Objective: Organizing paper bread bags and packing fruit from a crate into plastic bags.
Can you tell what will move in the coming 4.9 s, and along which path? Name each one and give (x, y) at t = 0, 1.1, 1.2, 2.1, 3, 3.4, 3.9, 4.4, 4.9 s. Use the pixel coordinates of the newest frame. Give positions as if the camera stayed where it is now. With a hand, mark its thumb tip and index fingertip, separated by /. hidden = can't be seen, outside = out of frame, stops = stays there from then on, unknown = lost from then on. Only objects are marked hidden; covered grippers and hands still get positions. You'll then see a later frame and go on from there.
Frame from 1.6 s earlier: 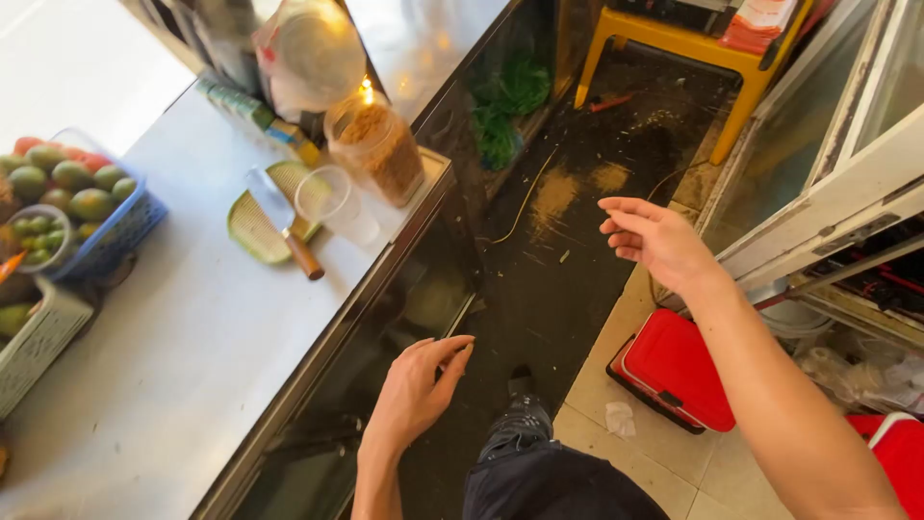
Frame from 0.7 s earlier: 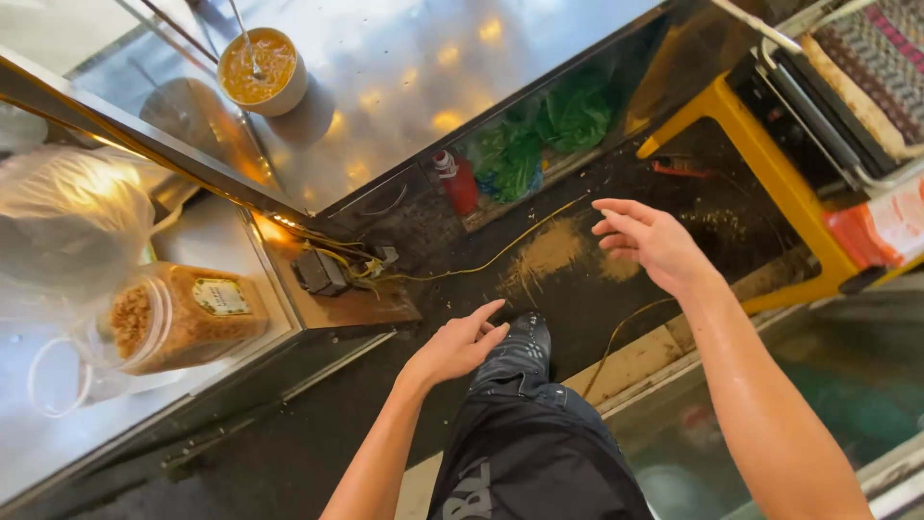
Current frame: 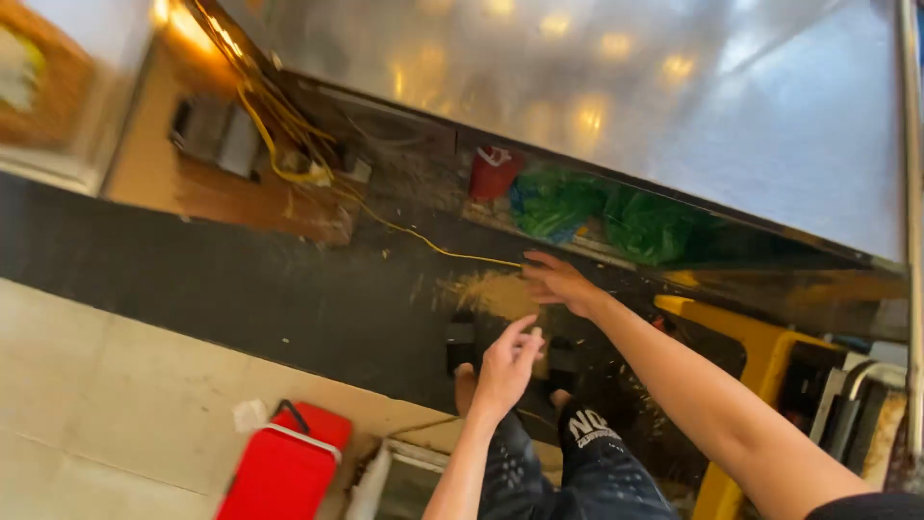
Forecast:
small light green plastic bag: hidden (622, 154) (608, 178) (527, 320) (525, 314) (524, 313) (532, 318) stops
large light green plastic bag: hidden hidden hidden hidden hidden hidden hidden (562, 174) (540, 181)
dark green plastic bag: (650, 227) (650, 227) (650, 227) (650, 227) (624, 203) (603, 206) (642, 199) (702, 203) (674, 192)
left hand: (538, 335)/(532, 316) (536, 321)/(543, 318) (533, 318)/(541, 314) (509, 316)/(511, 311) (511, 303)/(517, 302) (512, 303)/(517, 302) (515, 307)/(518, 308) stops
right hand: (528, 275)/(526, 263) (677, 137)/(661, 117) (655, 171)/(633, 148) (564, 149)/(551, 111) (623, 86)/(607, 81) (602, 150)/(599, 128) (646, 181)/(624, 179) (778, 245)/(781, 242) (553, 186)/(566, 171)

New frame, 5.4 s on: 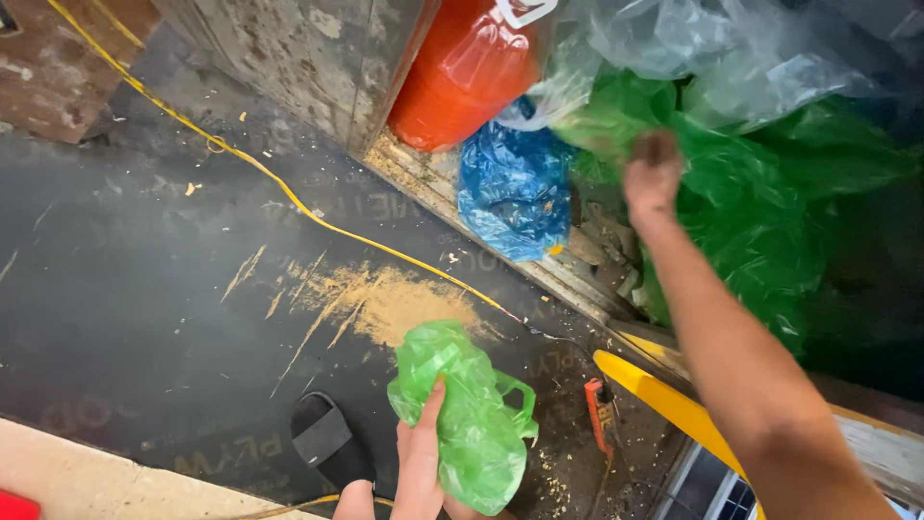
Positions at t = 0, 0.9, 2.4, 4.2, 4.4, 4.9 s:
small light green plastic bag: (462, 416) (467, 423) (420, 316) hidden hidden hidden
large light green plastic bag: (614, 123) (515, 223) (636, 209) hidden hidden hidden
left hand: (435, 390)/(438, 378) (430, 385)/(420, 375) (527, 204)/(528, 213) unknown
right hand: (634, 141)/(634, 141) (514, 206)/(545, 171) (650, 225)/(663, 214) unknown

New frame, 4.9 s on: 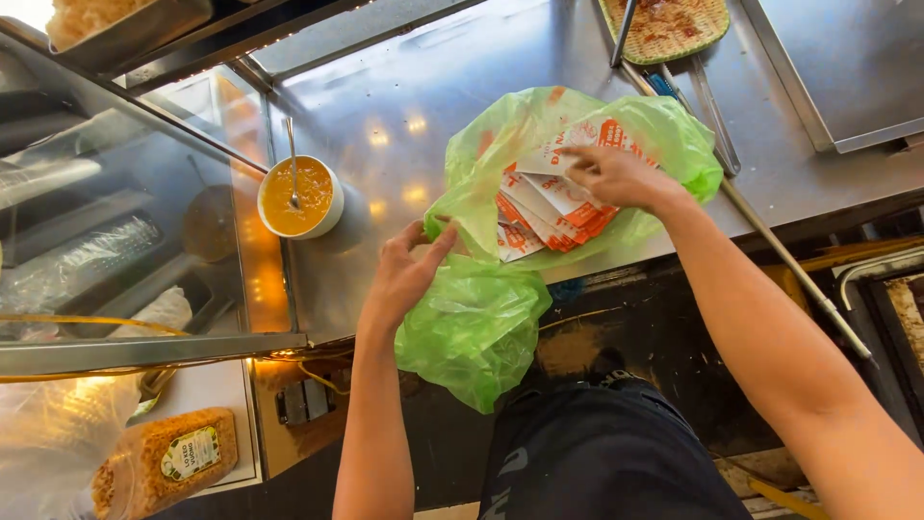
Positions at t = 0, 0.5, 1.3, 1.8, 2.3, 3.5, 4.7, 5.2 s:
small light green plastic bag: (474, 329) (368, 193) (419, 233) stops
large light green plastic bag: (570, 173) (566, 158) (596, 153) (585, 148) (574, 169) (558, 171) stops
stack of orange and white paper bread bags: (556, 195) (564, 187) (577, 174) (570, 195) (565, 217) (563, 230) (741, 159) (724, 198)
left hand: (451, 230)/(446, 223) (406, 174)/(413, 163) (623, 218)/(608, 223) (540, 181)/(513, 179) (528, 194)/(522, 195) (502, 214)/(518, 222) (730, 183)/(720, 168) (688, 219)/(674, 199)
right hand: (571, 175)/(569, 160) (593, 120)/(613, 83) (589, 142)/(590, 134) (565, 155)/(587, 125) (550, 189)/(568, 143) (561, 197)/(561, 198) (786, 166)/(780, 141) (762, 183)/(747, 179)

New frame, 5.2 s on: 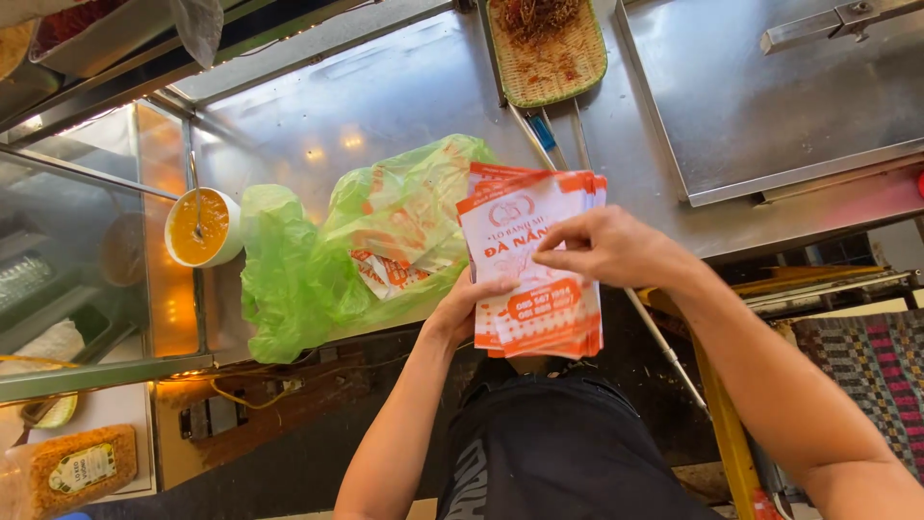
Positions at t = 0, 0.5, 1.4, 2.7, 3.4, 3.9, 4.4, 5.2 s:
stack of orange and white paper bread bags: (534, 263) (507, 289) (531, 320) (546, 202) (535, 230) (538, 232) (542, 229) (560, 210)
thin rubber band: hidden (507, 296) (499, 137) (640, 153) stops
left hand: (506, 280)/(514, 253) (480, 304)/(512, 283) (460, 335)/(510, 299) (502, 204)/(483, 149) (459, 233)/(467, 173) (490, 227)/(484, 165) (494, 202)/(502, 170) (521, 179)/(518, 162)
right hand: (545, 259)/(544, 251) (492, 296)/(502, 291) (463, 145)/(478, 145) (545, 240)/(566, 209) (532, 254)/(550, 227) (542, 253)/(610, 203) (551, 257)/(606, 217) (583, 215)/(609, 195)

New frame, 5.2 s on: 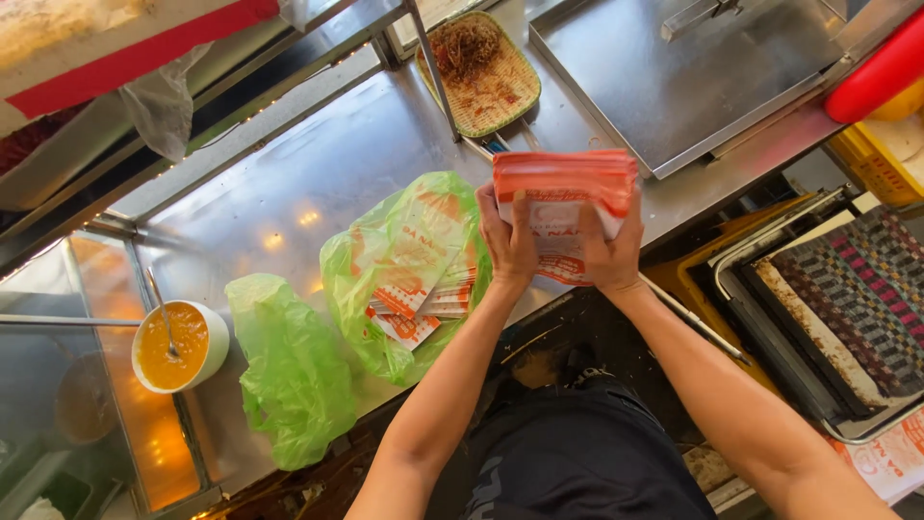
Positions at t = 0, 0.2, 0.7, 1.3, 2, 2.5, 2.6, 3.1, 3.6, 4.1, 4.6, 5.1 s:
large light green plastic bag: (404, 274) (404, 274) (404, 274) (404, 274) (404, 274) (404, 274) (404, 274) (404, 274) (404, 274) (438, 255) (412, 258) (421, 252)
stack of orange and white paper bread bags: (563, 209) (633, 225) (811, 424) outside outside outside outside outside outside stops
stack of orange and white paper bread bags: (419, 282) (419, 282) (419, 282) (419, 282) (419, 282) (419, 282) (419, 282) (419, 282) (419, 282) (419, 282) (415, 278) (437, 274)
left hand: (520, 191)/(506, 180) (603, 204)/(567, 174) (766, 420)/(760, 382) outside outside/(904, 500) (866, 462)/(840, 450) (867, 465)/(834, 446) (844, 476)/(793, 445) (746, 416)/(738, 414) (397, 305)/(381, 296) (366, 304)/(359, 300) (428, 304)/(435, 307)
right hand: (587, 206)/(602, 183) (686, 193)/(671, 173) (900, 423)/(862, 400) outside outside outside outside outside outside (484, 339)/(472, 320) (401, 249)/(390, 225) (414, 257)/(403, 235)

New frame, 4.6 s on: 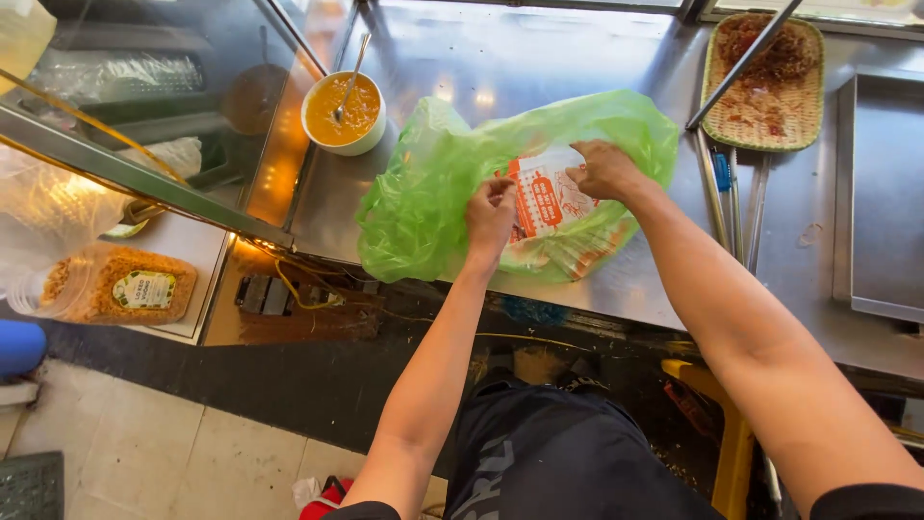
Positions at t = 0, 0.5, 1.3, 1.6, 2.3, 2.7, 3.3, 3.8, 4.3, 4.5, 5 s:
large light green plastic bag: (563, 185) (572, 187) (584, 168) (590, 152) (610, 209) (570, 187) (613, 257) stops
stack of orange and white paper bread bags: (556, 202) (571, 215) (586, 190) (590, 215) (808, 99) (668, 218) (618, 202) (629, 176) (729, 269) (629, 149) outside
few loose paper bread bags: hidden hidden hidden (549, 162) (553, 194) (564, 184) hidden hidden hidden hidden hidden
left hand: (511, 187)/(506, 180) (545, 232)/(544, 239) (550, 200)/(548, 177) (523, 91)/(505, 86) (524, 166)/(520, 178) (575, 181)/(543, 146) (564, 167)/(591, 146) (573, 77)/(557, 11) (722, 215)/(727, 191) (633, 118)/(639, 50) outside
right hand: (568, 169)/(573, 143) (572, 184)/(577, 159) (605, 181)/(592, 156) (608, 224)/(604, 196) (870, 112)/(824, 88) (723, 191)/(695, 180) (663, 181)/(637, 165) (686, 151)/(674, 129) (804, 240)/(784, 220) (728, 86)/(722, 56) outside

